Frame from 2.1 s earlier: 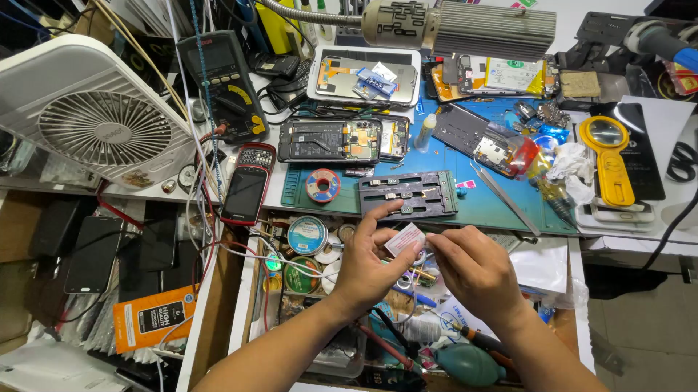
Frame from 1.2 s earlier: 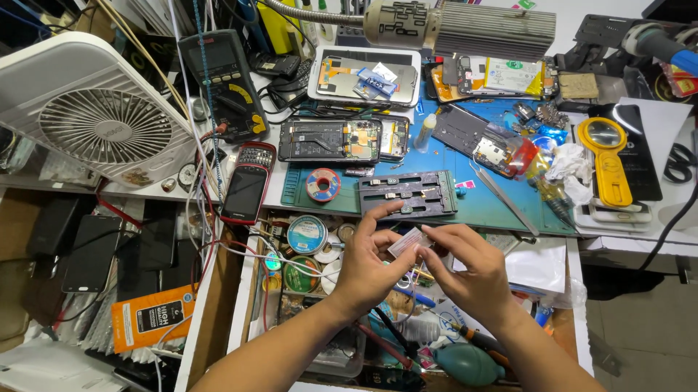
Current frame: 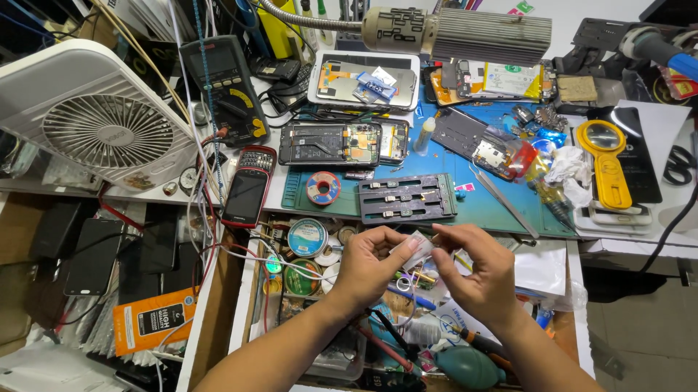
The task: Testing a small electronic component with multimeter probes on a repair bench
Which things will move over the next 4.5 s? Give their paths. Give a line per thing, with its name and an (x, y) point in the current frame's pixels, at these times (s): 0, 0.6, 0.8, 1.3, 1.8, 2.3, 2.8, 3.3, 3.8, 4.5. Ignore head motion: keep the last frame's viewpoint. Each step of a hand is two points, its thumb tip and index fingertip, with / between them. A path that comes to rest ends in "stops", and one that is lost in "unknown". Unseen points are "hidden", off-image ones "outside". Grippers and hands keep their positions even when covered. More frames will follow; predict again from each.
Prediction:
small red and white box: (418, 250) (429, 261) (424, 254) (425, 249) (425, 240) (407, 239) (413, 247) (417, 271) (413, 266) (398, 253)
left hand: (417, 244)/(416, 244) (425, 258)/(429, 252) (423, 248)/(426, 241) (424, 252)/(425, 242) (418, 247)/(406, 228) (413, 244)/(397, 213) (424, 252)/(415, 223) (427, 255)/(425, 245) (418, 246)/(418, 256) (399, 227)/(400, 241)
right hand: (435, 252)/(434, 227) (440, 243)/(437, 249) (442, 240)/(437, 243) (428, 251)/(431, 244) (449, 244)/(449, 234) (427, 263)/(424, 249) (434, 247)/(431, 242) (423, 253)/(423, 252) (423, 256)/(425, 249) (420, 274)/(411, 265)

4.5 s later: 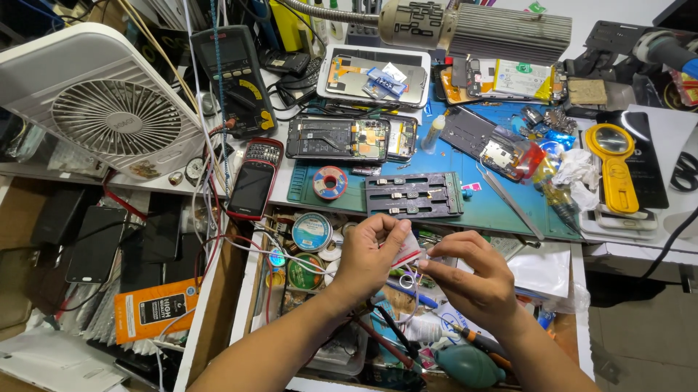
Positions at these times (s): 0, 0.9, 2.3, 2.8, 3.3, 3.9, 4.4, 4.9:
small red and white box: (405, 249) (402, 238) (424, 242) stops
left hand: (406, 224)/(406, 238) (399, 216)/(404, 224) (417, 233)/(427, 232) (414, 231)/(426, 229) (415, 231)/(426, 229) (425, 234)/(429, 235) (424, 232)/(428, 237) (421, 227)/(426, 238)
right hand: (428, 271)/(419, 262) (498, 210)/(498, 205) (434, 247)/(440, 227) (434, 248)/(437, 229) (433, 248)/(439, 231) (430, 250)/(433, 241) (432, 254)/(436, 247) (440, 246)/(446, 243)

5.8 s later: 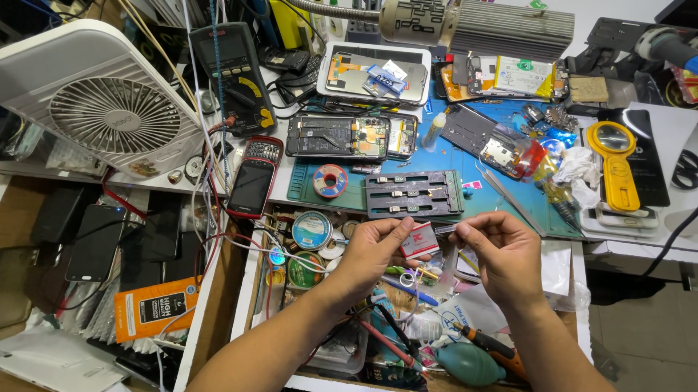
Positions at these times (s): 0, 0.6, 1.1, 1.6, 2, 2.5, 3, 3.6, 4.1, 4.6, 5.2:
small red and white box: (419, 241) (375, 193) (378, 189) (379, 191) (372, 190) stops
clear plastic component strip: (450, 259) (451, 257) (454, 253) (457, 253) (454, 246) (454, 242) (449, 244) (450, 246) (448, 249) (446, 252) (444, 255)
left hand: (413, 219)/(424, 231) (376, 193)/(382, 172) (388, 191)/(384, 168) (374, 181)/(370, 161) (445, 218)/(435, 179) (448, 206)/(438, 176) (441, 211)/(432, 186) (445, 213)/(441, 196) (446, 214)/(447, 203) (442, 211)/(443, 202) (433, 206)/(435, 197)
right hand: (460, 227)/(470, 223) (474, 214)/(482, 213) (477, 211)/(484, 212) (484, 208)/(491, 208) (464, 208)/(472, 207) (463, 201)/(471, 193) (448, 208)/(457, 194) (450, 206)/(455, 202) (453, 204)/(454, 205) (444, 210)/(441, 210) (438, 215)/(433, 217)

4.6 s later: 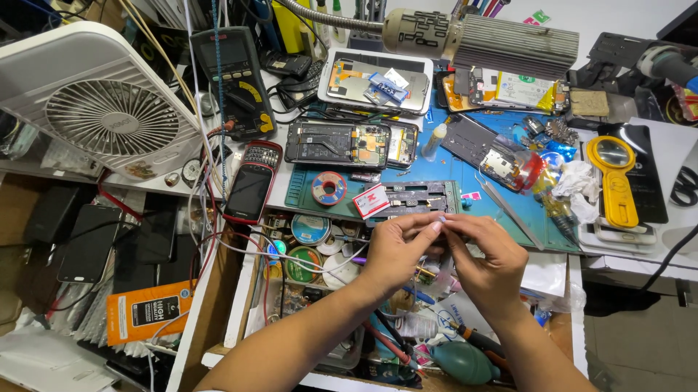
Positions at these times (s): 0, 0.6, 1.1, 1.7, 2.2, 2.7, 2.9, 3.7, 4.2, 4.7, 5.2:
clear plastic component strip: (445, 266) (443, 269) (441, 269) (433, 261) (427, 265) hidden hidden hidden hidden hidden hidden
left hand: (442, 223)/(443, 214) (433, 218)/(435, 209) (433, 218)/(437, 207) (429, 213)/(429, 196) (425, 215)/(424, 178) (428, 215)/(451, 198) (426, 211)/(448, 195) (423, 211)/(411, 162) (419, 209)/(397, 155) (411, 202)/(380, 152) (413, 203)/(380, 154)
right hand: (444, 224)/(442, 225) (438, 229)/(433, 231) (440, 227)/(432, 229) (442, 229)/(440, 211) (434, 240)/(433, 208) (435, 242)/(423, 209) (435, 241)/(422, 206) (444, 233)/(429, 211) (447, 229)/(433, 211) (482, 205)/(478, 206) (441, 220)/(438, 218)

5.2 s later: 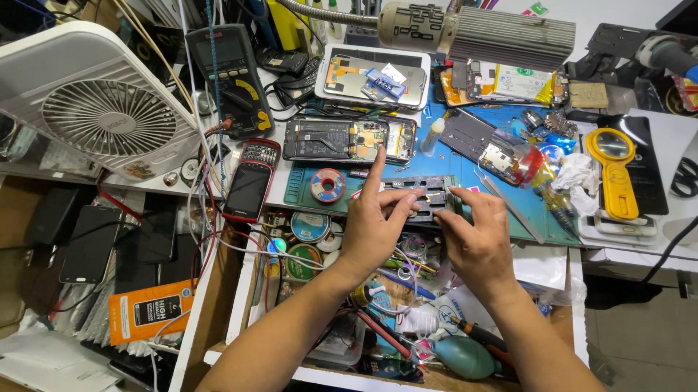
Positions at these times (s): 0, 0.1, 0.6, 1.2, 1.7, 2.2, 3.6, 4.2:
red and black multimeter probes: (390, 332) (390, 332) (390, 332) (390, 332) (390, 332) (390, 332) (390, 332) (373, 321)
left hand: (411, 197)/(378, 149) (410, 196)/(377, 148) (410, 195)/(377, 148) (439, 230)/(423, 176) (441, 226)/(421, 177) (437, 227)/(424, 171) (429, 208)/(416, 163) (363, 238)/(364, 215)
right hand: (440, 215)/(437, 213) (442, 213)/(439, 211) (445, 213)/(439, 207) (458, 212)/(452, 207) (458, 210)/(455, 214) (445, 222)/(443, 221) (460, 224)/(464, 230) (394, 333)/(404, 334)

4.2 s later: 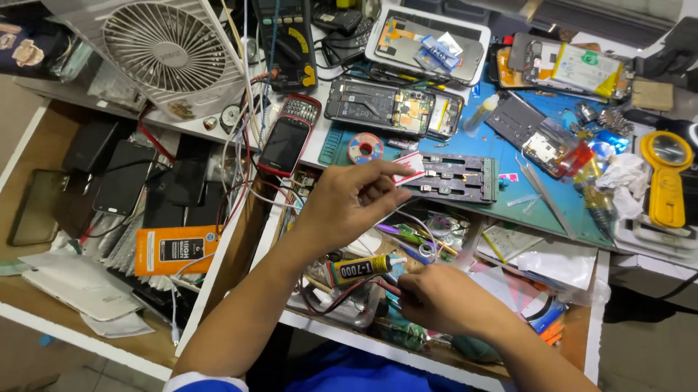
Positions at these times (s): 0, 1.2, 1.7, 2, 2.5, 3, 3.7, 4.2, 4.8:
red and black multimeter probes: (395, 286) (559, 209) (550, 206) (546, 204) (539, 204) (507, 216) (484, 222) (514, 201) (526, 200)
left hand: (406, 198)/(410, 176) (443, 173)/(446, 136) (454, 182)/(430, 120) (451, 180)/(425, 120) (453, 180)/(421, 131) (464, 204)/(443, 150) (463, 226)/(457, 163) (472, 229)/(458, 154) (472, 221)/(457, 149)
right hand: (410, 303)/(421, 304) (537, 200)/(542, 189) (528, 202)/(532, 192) (522, 203)/(529, 195) (517, 202)/(524, 207) (488, 214)/(491, 200) (471, 223)/(476, 210) (507, 204)/(514, 197) (522, 205)/(523, 190)

